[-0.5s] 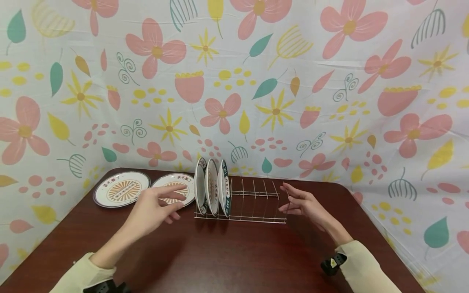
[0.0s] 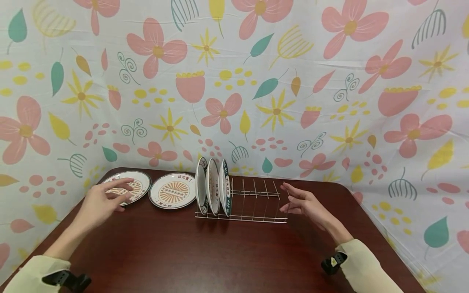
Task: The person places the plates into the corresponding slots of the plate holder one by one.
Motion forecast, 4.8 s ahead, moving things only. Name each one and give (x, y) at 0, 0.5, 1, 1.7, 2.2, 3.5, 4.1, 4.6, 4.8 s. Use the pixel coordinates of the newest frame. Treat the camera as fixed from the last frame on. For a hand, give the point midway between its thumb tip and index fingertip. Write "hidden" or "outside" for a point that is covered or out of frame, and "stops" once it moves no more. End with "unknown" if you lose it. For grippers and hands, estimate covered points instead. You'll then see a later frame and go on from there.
white plate with orange sunburst: (126, 187) (126, 187) (126, 187) (122, 190) (120, 195) (117, 215) (116, 220) (127, 236) (134, 239)
left hand: (140, 187) (114, 188) (111, 185) (106, 190) (103, 193) (107, 202) (105, 202) (117, 212) (126, 211)

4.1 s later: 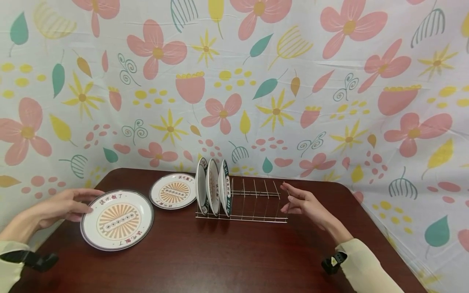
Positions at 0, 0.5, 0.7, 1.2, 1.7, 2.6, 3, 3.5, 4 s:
white plate with orange sunburst: (117, 220) (127, 235) (134, 238) (153, 249) (177, 259) (219, 241) (222, 229) (225, 215) (230, 208)
left hand: (106, 202) (118, 212) (126, 211) (145, 221) (168, 235) (212, 222) (217, 212) (223, 201) (230, 195)

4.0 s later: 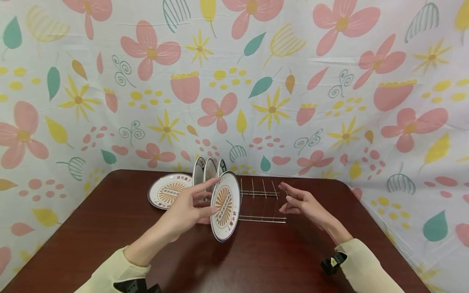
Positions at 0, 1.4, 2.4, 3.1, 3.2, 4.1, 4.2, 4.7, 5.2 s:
white plate with orange sunburst: (226, 207) (235, 197) (234, 190) (234, 188) (233, 188) (229, 188) stops
left hand: (226, 194) (243, 186) (243, 183) (242, 186) (241, 187) (161, 182) (156, 183) (159, 186) (157, 189)

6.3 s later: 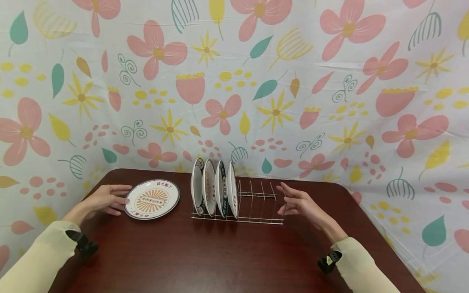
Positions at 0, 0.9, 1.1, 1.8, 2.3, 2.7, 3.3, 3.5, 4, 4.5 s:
white plate with orange sunburst: (152, 199) (151, 198) (152, 198) (157, 199) (157, 198) (156, 202) (163, 217) (167, 225) (170, 247) (201, 264)
left hand: (137, 195) (137, 187) (139, 188) (145, 189) (148, 183) (150, 185) (157, 198) (160, 205) (163, 223) (196, 242)

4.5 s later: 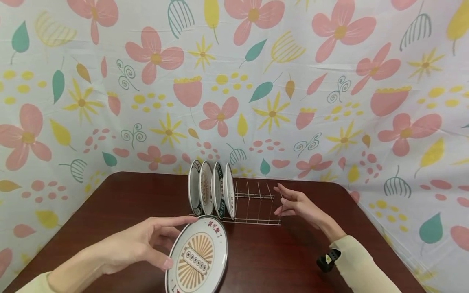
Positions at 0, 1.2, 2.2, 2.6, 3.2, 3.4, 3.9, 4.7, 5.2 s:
white plate with orange sunburst: (196, 260) (235, 218) (243, 202) (242, 196) (242, 191) stops
left hand: (193, 241) (240, 207) (254, 195) (254, 189) (254, 181) (253, 180) (251, 181) (200, 202) (194, 216)

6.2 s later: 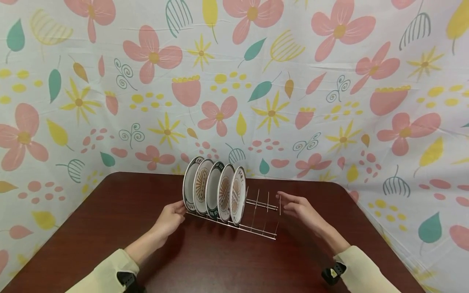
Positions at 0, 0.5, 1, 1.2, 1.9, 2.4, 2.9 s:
green-rimmed plate: (214, 190) (206, 189) (201, 189) (200, 190) (200, 190) (199, 189) (204, 176)
white plate with orange sunburst: (226, 193) (217, 193) (209, 191) (208, 191) (208, 191) (207, 190) (212, 179)
white plate with orange sunburst: (237, 195) (232, 198) (228, 200) (228, 200) (228, 200) (226, 201) (223, 204)
metal wire plate rack: (245, 214) (240, 222) (238, 228) (238, 228) (238, 228) (236, 229) (233, 232)
left hand: (194, 209) (192, 203) (193, 198) (188, 199) (245, 232) (243, 227) (234, 232)
right hand: (289, 197) (286, 210) (283, 224) (283, 222) (269, 211) (267, 213) (259, 225)

